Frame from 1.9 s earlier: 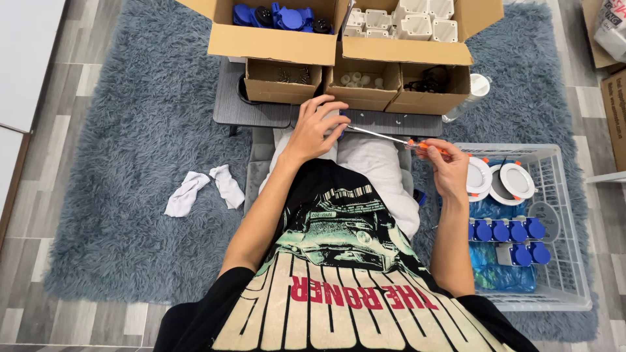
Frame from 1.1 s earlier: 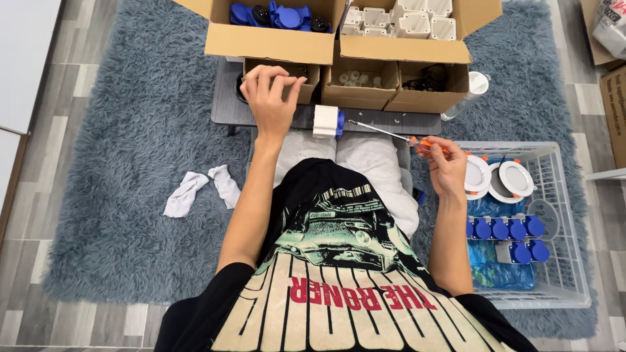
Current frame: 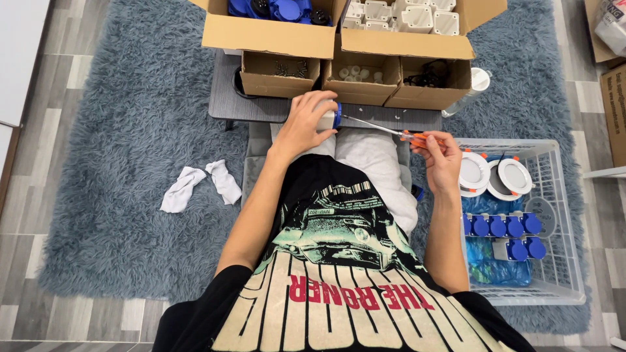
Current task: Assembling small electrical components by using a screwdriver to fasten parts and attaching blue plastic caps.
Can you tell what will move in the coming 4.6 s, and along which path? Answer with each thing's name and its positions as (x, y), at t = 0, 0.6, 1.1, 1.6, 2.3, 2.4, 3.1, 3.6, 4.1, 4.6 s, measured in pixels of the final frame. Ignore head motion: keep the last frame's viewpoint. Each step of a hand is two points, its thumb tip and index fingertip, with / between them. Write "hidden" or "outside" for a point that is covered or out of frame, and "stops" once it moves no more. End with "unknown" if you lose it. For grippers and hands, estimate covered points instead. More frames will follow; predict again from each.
left hand: (335, 133)/(340, 108) (338, 120)/(335, 115) (338, 120)/(338, 114) (338, 120)/(336, 117) (333, 123)/(334, 117) (334, 124)/(334, 117) (333, 124)/(334, 117) (337, 120)/(336, 116) (339, 114)/(343, 114) (301, 76)/(301, 75)
right hand: (433, 137)/(429, 132) (432, 137)/(427, 133) (430, 133)/(425, 130) (426, 124)/(416, 127) (419, 131)/(411, 129) (418, 132)/(414, 127) (421, 129)/(416, 127) (425, 134)/(423, 130) (431, 135)/(428, 132) (430, 139)/(428, 133)

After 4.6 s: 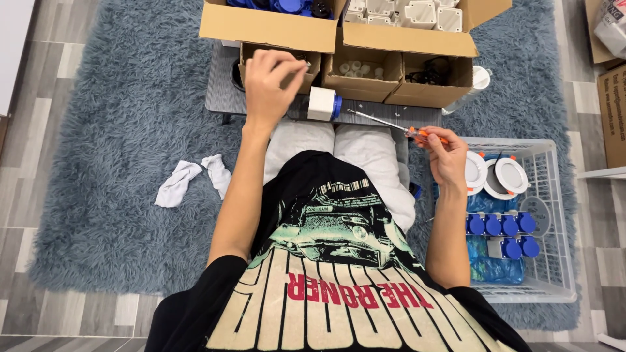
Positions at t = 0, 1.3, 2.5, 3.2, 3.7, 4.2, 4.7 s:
orange-handled screwdriver: (404, 129) (402, 124) (392, 131) (389, 137) (389, 135) (392, 135) (403, 136)
white square socket housing: (321, 104) (326, 116) (327, 112) (328, 110) (327, 111) (328, 111) (327, 106)
left hand: (303, 67)/(302, 66) (331, 131)/(339, 105) (340, 117)/(337, 112) (336, 119)/(339, 113) (334, 121)/(338, 114) (336, 120)/(340, 113) (345, 113)/(347, 106)
right hand: (431, 136)/(429, 131) (440, 127)/(433, 124) (428, 127)/(418, 126) (418, 129)/(410, 133) (422, 126)/(409, 130) (412, 137)/(416, 130) (425, 138)/(425, 135)

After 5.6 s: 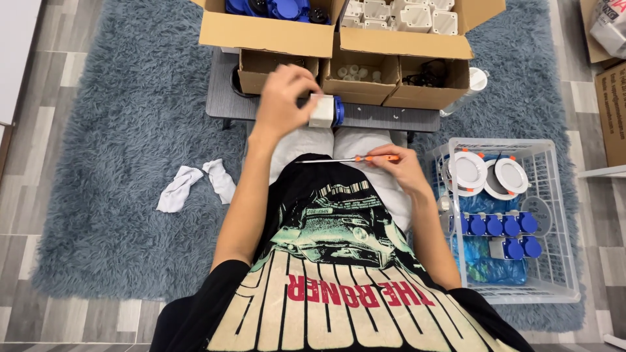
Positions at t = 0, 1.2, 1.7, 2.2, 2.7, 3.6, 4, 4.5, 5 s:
orange-handled screwdriver: (352, 159) (339, 165) (348, 162) (348, 162) (348, 162) (342, 166) (376, 164) (374, 152) (367, 164)
blue flip-lid socket cap with black core: (338, 110) (323, 107) (331, 115) (351, 145) (330, 129) (308, 107) (300, 110) (303, 121) (303, 128)
left hand: (315, 95)/(317, 94) (325, 127)/(332, 104) (334, 133)/(336, 114) (354, 163)/(354, 141) (341, 142)/(327, 121) (291, 101)/(308, 85) (281, 97)/(304, 98) (326, 113)/(321, 112) (323, 117)/(317, 125)
right hand: (375, 162)/(372, 154) (361, 171)/(361, 163) (369, 154)/(369, 145) (366, 130)/(362, 129) (449, 97)/(438, 99) (352, 175)/(353, 165) (390, 185)/(388, 169) (381, 170)/(382, 158) (381, 179)/(371, 175)

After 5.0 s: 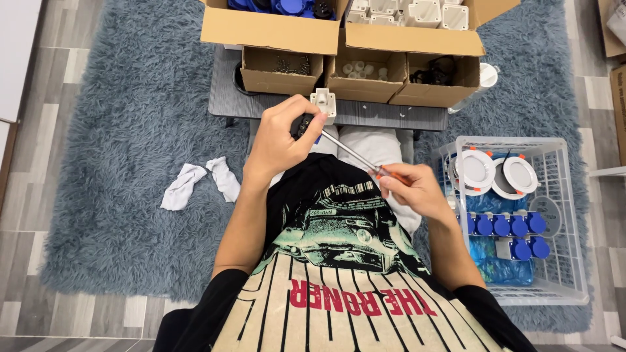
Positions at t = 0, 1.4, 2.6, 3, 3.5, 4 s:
orange-handled screwdriver: (370, 164) (352, 159) stops
blue flip-lid socket cap with black core: (304, 127) (291, 120) stops
left hand: (325, 114)/(319, 123) (307, 107)/(305, 124) (308, 102)/(305, 117) stops
right hand: (385, 177)/(375, 173) (358, 174)/(359, 161) (357, 175)/(358, 162) (355, 175)/(354, 163) (352, 172)/(355, 160) (356, 177)/(352, 169)

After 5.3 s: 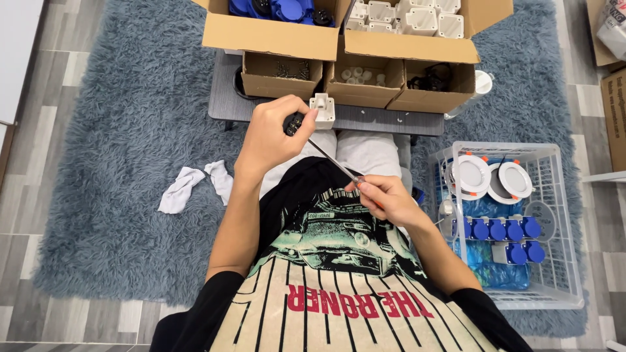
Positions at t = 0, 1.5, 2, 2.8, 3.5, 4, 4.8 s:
orange-handled screwdriver: (347, 173) (346, 172) (348, 171) (349, 170) (347, 174) (337, 171) (362, 168)
blue flip-lid socket cap with black core: (294, 124) (290, 120) (294, 119) (296, 119) (298, 120) (276, 104) (333, 140)
left hand: (314, 111)/(306, 125) (311, 105)/(303, 121) (313, 104)/(305, 122) (313, 104)/(305, 122) (314, 107)/(307, 124) (293, 95)/(292, 98) (331, 117)/(349, 129)
right hand: (365, 181)/(352, 186) (356, 186)/(349, 185) (358, 187)/(355, 179) (355, 187)/(354, 175) (361, 177)/(361, 197) (353, 184)/(346, 178) (346, 160)/(353, 129)

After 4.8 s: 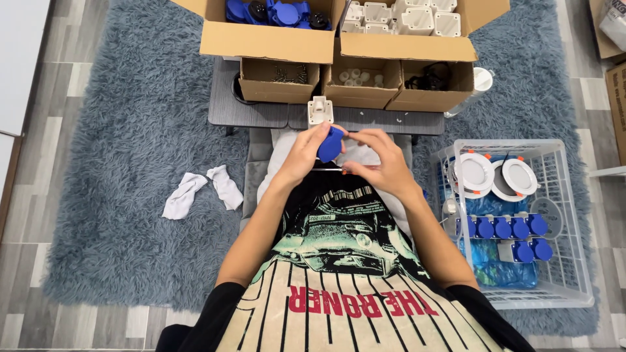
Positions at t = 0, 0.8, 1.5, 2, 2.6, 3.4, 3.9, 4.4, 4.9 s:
blue flip-lid socket cap with black core: (331, 145) (344, 165) (349, 167) (344, 167) (347, 169) (342, 165) (339, 166) (345, 156) (350, 148)
left hand: (328, 123)/(347, 134) (336, 133)/(355, 156) (339, 139)/(355, 176) (338, 134)/(358, 160) (339, 142)/(356, 171) (331, 134)/(347, 166) (329, 130)/(348, 161) (338, 139)/(357, 142) (354, 153)/(356, 131)
right hand: (345, 164)/(350, 133) (335, 180)/(346, 145) (381, 148)/(369, 154) (332, 174)/(350, 151) (371, 170)/(363, 155) (366, 162)/(358, 154) (333, 185)/(348, 151) (338, 164)/(355, 138) (359, 158)/(368, 134)

